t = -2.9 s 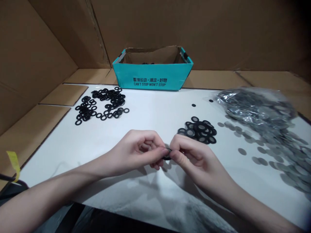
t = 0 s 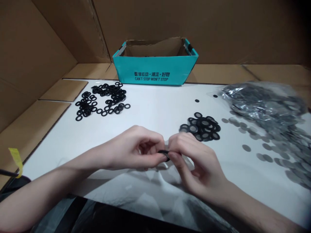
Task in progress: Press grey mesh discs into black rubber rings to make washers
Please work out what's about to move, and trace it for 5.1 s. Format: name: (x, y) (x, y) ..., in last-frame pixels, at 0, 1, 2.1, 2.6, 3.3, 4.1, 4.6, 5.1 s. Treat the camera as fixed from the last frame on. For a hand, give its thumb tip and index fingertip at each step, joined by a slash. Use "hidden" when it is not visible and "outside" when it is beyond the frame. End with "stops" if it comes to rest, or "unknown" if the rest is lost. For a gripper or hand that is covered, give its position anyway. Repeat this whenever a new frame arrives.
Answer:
black rubber ring: (164, 153) (167, 144) (172, 145) (168, 141) (162, 132) (167, 140) (171, 153) (173, 153)
left hand: (167, 160)/(156, 164) (172, 146)/(168, 149) (177, 158)/(171, 145) (172, 152)/(167, 140) (168, 141)/(160, 131) (169, 153)/(169, 137) (173, 169)/(174, 151) (176, 163)/(171, 152)
right hand: (171, 150)/(175, 163) (174, 140)/(176, 155) (172, 135)/(177, 157) (184, 130)/(186, 146) (199, 127)/(196, 121) (183, 154)/(172, 141) (184, 155)/(173, 142) (179, 154)/(170, 147)

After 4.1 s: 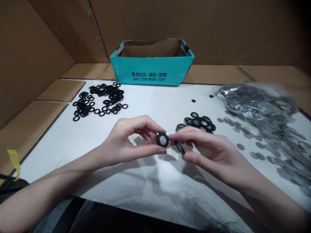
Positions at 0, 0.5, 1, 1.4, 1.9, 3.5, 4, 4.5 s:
black rubber ring: (163, 140) (167, 152) (169, 152) (166, 147) (165, 144) hidden hidden hidden
left hand: (165, 152)/(165, 136) (169, 168)/(170, 150) (171, 162)/(167, 151) (169, 159)/(170, 144) (168, 154)/(169, 142) (168, 121)/(170, 111) (118, 105)/(122, 103) (118, 104)/(116, 104)
right hand: (178, 153)/(168, 141) (179, 155)/(169, 142) (175, 154)/(166, 147) (175, 146)/(175, 147) (173, 148)/(174, 148) (221, 113)/(221, 126) unknown

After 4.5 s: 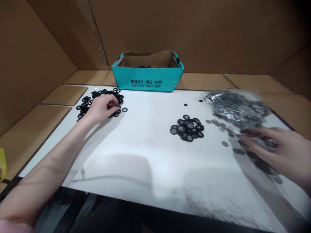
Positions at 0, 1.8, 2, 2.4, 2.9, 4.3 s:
black rubber ring: hidden (129, 112) (146, 127) (152, 135) (154, 136) (156, 139)
grey mesh disc: hidden hidden (174, 130) (155, 136) (155, 137) hidden
left hand: (119, 108)/(117, 107) (132, 113)/(127, 111) (148, 130)/(147, 126) (156, 142)/(152, 135) (159, 142)/(154, 138) (159, 141)/(153, 143)
right hand: (239, 139)/(245, 138) (234, 121)/(237, 110) (177, 129)/(177, 121) (158, 133)/(162, 130) (157, 134)/(157, 136) (161, 138)/(163, 150)

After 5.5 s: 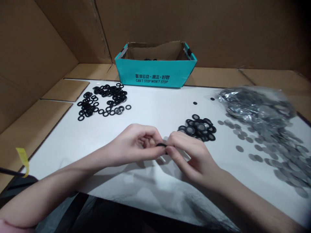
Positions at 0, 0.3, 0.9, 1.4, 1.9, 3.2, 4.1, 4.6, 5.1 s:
black rubber ring: (162, 146) (163, 147) (166, 147) (165, 143) (164, 145) (171, 148) (173, 145) (173, 146) (163, 145)
left hand: (166, 152)/(161, 152) (169, 152)/(162, 153) (170, 151)/(166, 152) (171, 145)/(164, 147) (169, 148)/(163, 150) (168, 151)/(172, 152) (171, 153)/(171, 148) (176, 157)/(175, 141) (163, 149)/(162, 153)
right hand: (169, 147)/(172, 159) (169, 145)/(170, 155) (170, 145)/(173, 158) (172, 141)/(172, 156) (170, 144)/(172, 157) (177, 148)/(172, 152) (177, 144)/(173, 151) (174, 139)/(177, 155) (170, 145)/(169, 157)

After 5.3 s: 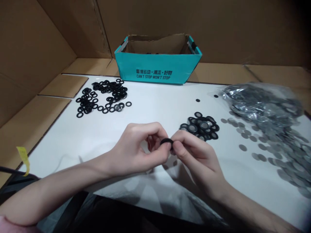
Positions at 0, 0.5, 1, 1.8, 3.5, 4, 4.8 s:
black rubber ring: (166, 144) (174, 148) (168, 143) (171, 146) hidden hidden hidden
left hand: (169, 147)/(168, 147) (177, 157)/(181, 144) (171, 151)/(175, 142) (169, 144)/(175, 136) (112, 105)/(115, 99) (116, 106)/(114, 105) (170, 148)/(162, 144)
right hand: (174, 140)/(173, 154) (175, 141)/(175, 155) (166, 146)/(168, 146) (174, 149)/(165, 143) unknown

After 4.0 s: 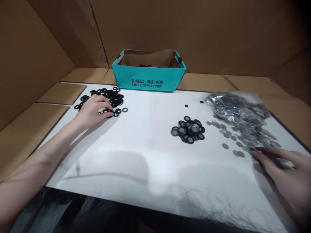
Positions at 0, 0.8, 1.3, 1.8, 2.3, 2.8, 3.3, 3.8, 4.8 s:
black rubber ring: hidden (159, 143) (159, 143) (159, 150) (159, 153) (158, 150) (159, 150) (156, 154) (156, 150)
grey mesh disc: hidden (166, 143) (160, 140) (160, 146) (159, 154) hidden hidden hidden hidden
left hand: (114, 112)/(112, 111) (161, 147)/(155, 144) (162, 149)/(159, 149) (161, 146)/(154, 152) (161, 157)/(152, 158) (158, 154)/(153, 156) (161, 152)/(157, 156) (158, 158)/(152, 159) (158, 155)/(153, 157)

